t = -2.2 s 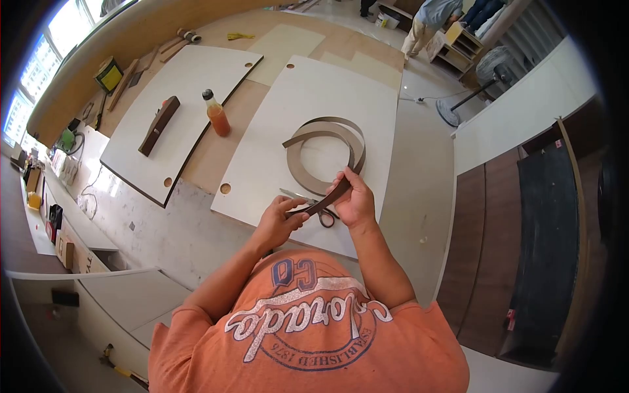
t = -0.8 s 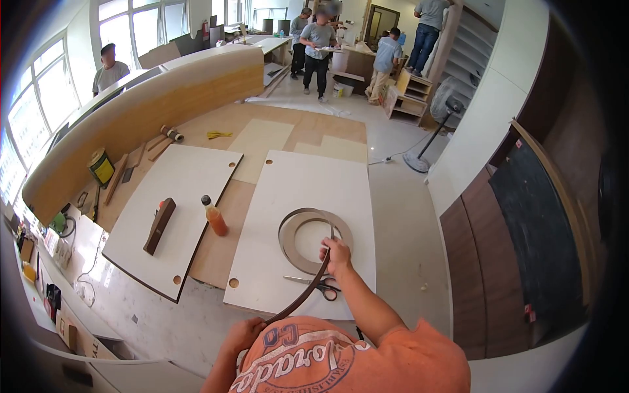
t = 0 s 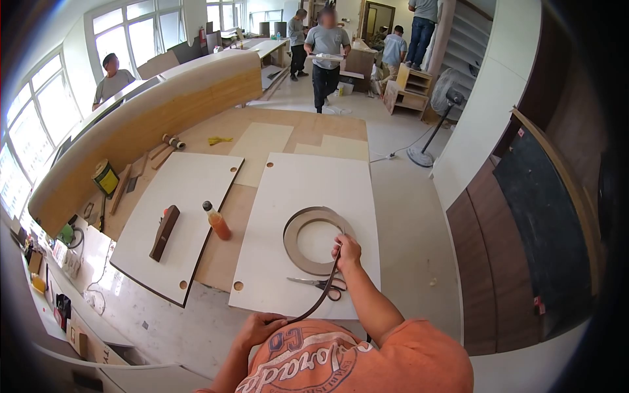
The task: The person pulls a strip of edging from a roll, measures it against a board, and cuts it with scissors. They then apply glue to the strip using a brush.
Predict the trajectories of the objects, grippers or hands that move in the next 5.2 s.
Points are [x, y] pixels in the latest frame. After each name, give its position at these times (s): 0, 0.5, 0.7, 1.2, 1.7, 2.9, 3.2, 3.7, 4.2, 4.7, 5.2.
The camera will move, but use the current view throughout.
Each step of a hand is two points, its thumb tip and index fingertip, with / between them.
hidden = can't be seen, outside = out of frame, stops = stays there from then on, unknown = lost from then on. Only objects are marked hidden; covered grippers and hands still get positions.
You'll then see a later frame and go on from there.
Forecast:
brown edging strip: [322, 295] [325, 290] [331, 285] [341, 281] [342, 279] [329, 278] [329, 279] [340, 264] [313, 240] [289, 241] [274, 258]
left hand: [284, 322]/[284, 320] [296, 306]/[295, 306] [313, 301]/[314, 302] [327, 301]/[328, 301] [334, 302]/[336, 294] [317, 297]/[321, 288] [317, 298]/[320, 290] [316, 296]/[317, 289] [322, 245]/[322, 245] [294, 246]/[298, 245] [272, 275]/[277, 279]
right hand: [339, 235]/[339, 235] [345, 250]/[343, 252] [346, 251]/[342, 254] [351, 252]/[348, 261] [348, 254]/[345, 263] [340, 247]/[337, 253] [341, 248]/[339, 254] [340, 254]/[338, 262] [317, 284]/[317, 279] [305, 289]/[301, 286] [279, 261]/[269, 257]

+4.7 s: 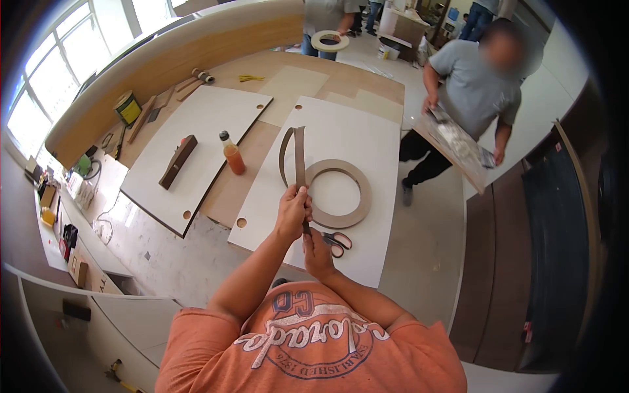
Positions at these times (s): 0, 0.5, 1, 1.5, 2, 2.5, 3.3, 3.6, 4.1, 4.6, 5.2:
brown edging strip: [301, 182] [280, 196] [270, 228] [266, 226] [262, 235] [267, 237] [249, 239] stops
black and orange scissors: [334, 241] [334, 241] [334, 241] [334, 241] [334, 241] [333, 239] [315, 262] [306, 263] [294, 257] stops
left hand: [305, 188]/[309, 188] [274, 213]/[279, 219] [251, 255]/[256, 260] [254, 248]/[254, 257] [252, 247]/[251, 256] [265, 239]/[268, 243] [251, 239]/[258, 241] stops
right hand: [306, 237]/[304, 233] [285, 201]/[276, 195] [297, 183]/[290, 185] [282, 198]/[278, 197] [269, 221]/[271, 221] [331, 243]/[334, 233] [306, 274]/[308, 270] [297, 278]/[298, 273] [286, 272]/[289, 270] stops

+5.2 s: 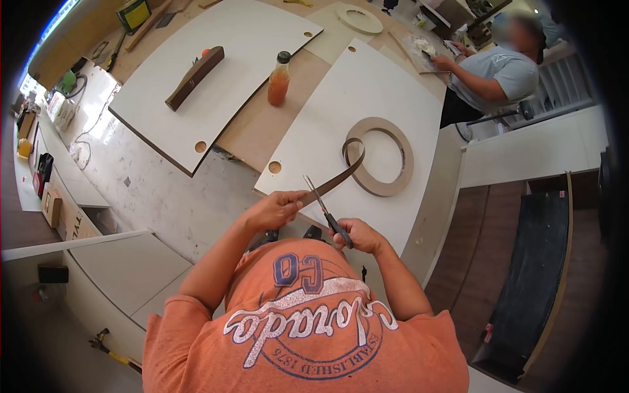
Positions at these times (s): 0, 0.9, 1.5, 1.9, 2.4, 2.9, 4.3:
brown edging strip: [302, 200] [304, 203] [267, 232] [276, 230] [277, 241] [236, 239] [162, 225]
black and orange scissors: [328, 215] [327, 218] [337, 186] [331, 188] stops
left hand: [303, 205]/[309, 197] [304, 207]/[310, 199] [280, 221]/[284, 220] [274, 233]/[278, 234] [277, 250]/[278, 251] [234, 248]/[236, 248] [165, 222]/[165, 230]
right hand: [332, 239]/[331, 236] [330, 240]/[331, 240] [349, 204]/[354, 202] [355, 189]/[367, 174] [358, 181]/[368, 173] [346, 151]/[361, 147] [355, 124]/[370, 132]

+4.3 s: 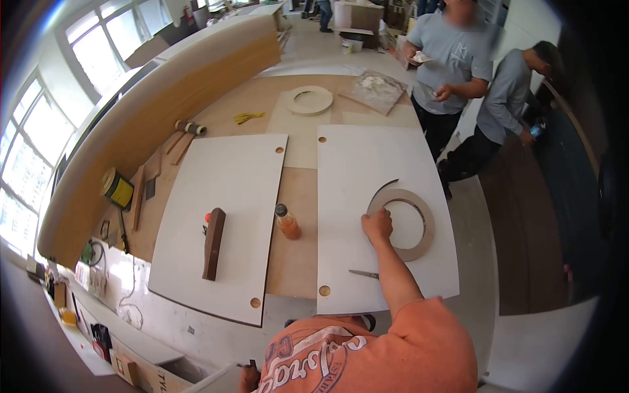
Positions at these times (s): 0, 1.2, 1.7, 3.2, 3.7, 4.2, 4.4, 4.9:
roll of brown edge banding: [401, 224] [402, 230] [404, 237] hidden hidden [307, 95] stops
brown edging strip: [252, 365] [241, 361] hidden hidden hidden hidden [232, 351] [245, 362]
left hand: [253, 363]/[256, 368] [240, 361]/[243, 360] [237, 342]/[239, 348] unknown
right hand: [367, 217]/[381, 213] [370, 223]/[383, 224] [370, 237]/[384, 234] unknown

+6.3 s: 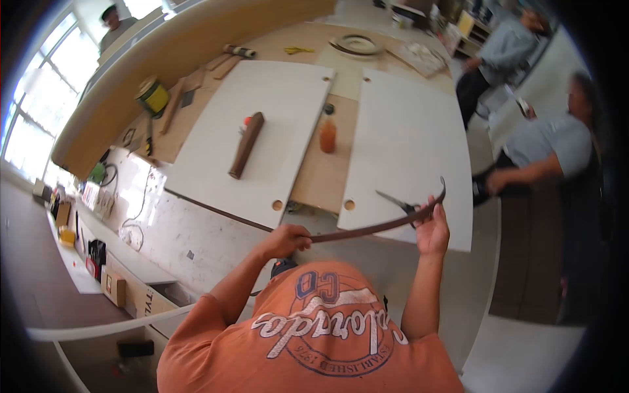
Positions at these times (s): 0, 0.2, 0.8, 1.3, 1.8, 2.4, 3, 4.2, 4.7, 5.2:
brown edging strip: [374, 229] [362, 217] [254, 183] [265, 190] [268, 250] [310, 233] [245, 260] [242, 329] [263, 318] [251, 287]
brown edging strip: hidden hidden hidden hidden [276, 223] [211, 131] [227, 120] stops
yellow-bristled brush: hidden hidden hidden hidden hidden hidden hidden outside [242, 305] [228, 243]
left hand: [308, 242]/[307, 242] [297, 238]/[295, 236] [217, 227]/[217, 225] [210, 214]/[210, 210] [197, 176]/[196, 173] [193, 149]/[193, 149] [215, 183]/[223, 175] [221, 299]/[219, 297] [232, 293]/[233, 298] [222, 245]/[226, 250]
right hand: [440, 207]/[438, 196] [406, 189]/[413, 173] [278, 130]/[287, 111] [278, 149]/[298, 121] [308, 220]/[334, 190] [295, 242]/[314, 218] [253, 261]/[268, 249] outside [232, 317]/[236, 314] [216, 250]/[234, 246]

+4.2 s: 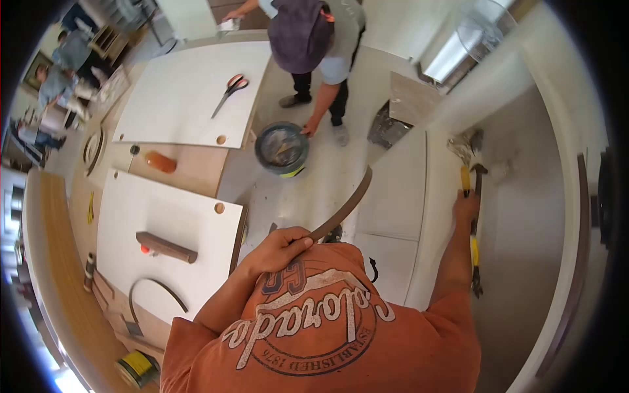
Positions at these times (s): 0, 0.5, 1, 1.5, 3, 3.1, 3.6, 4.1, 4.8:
brown edging strip: [341, 213] [317, 184] [281, 196] [217, 245] [204, 152] [237, 155] [241, 177] [194, 123] [217, 189]
yellow-bristled brush: [465, 181] [308, 211] [236, 227] [309, 121] [248, 179] [227, 212] [254, 117] [230, 158] [268, 149]
left hand: [308, 241]/[310, 247] [296, 224]/[304, 226] [241, 238]/[249, 235] [215, 270]/[219, 263] [217, 220]/[221, 213] [231, 216]/[234, 208] [237, 233]/[239, 230] [227, 198]/[228, 189] [186, 199]/[190, 195]
right hand: [460, 192]/[472, 190] [324, 221]/[321, 219] [244, 238]/[241, 221] [306, 136]/[306, 133] [239, 166]/[223, 159] [224, 203]/[206, 194] [249, 125]/[250, 111] [218, 164]/[214, 151] [274, 158]/[249, 147]

